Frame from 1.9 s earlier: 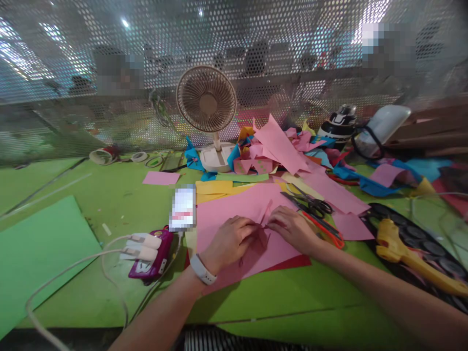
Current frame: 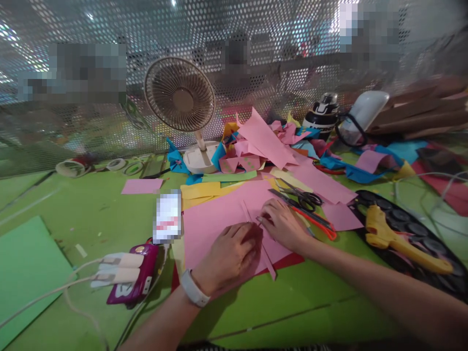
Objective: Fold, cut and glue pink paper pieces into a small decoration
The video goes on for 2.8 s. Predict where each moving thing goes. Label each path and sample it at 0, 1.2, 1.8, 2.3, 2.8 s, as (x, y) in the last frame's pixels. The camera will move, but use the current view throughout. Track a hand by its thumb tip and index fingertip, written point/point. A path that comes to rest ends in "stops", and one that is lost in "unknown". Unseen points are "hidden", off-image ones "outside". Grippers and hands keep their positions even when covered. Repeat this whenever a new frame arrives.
left hand: (256, 252)/(262, 241) (263, 252)/(263, 230) (265, 251)/(264, 231) (268, 254)/(264, 232) (262, 223)/(254, 238)
right hand: (262, 217)/(264, 220) (261, 216)/(261, 215) (261, 215)/(259, 211) stops

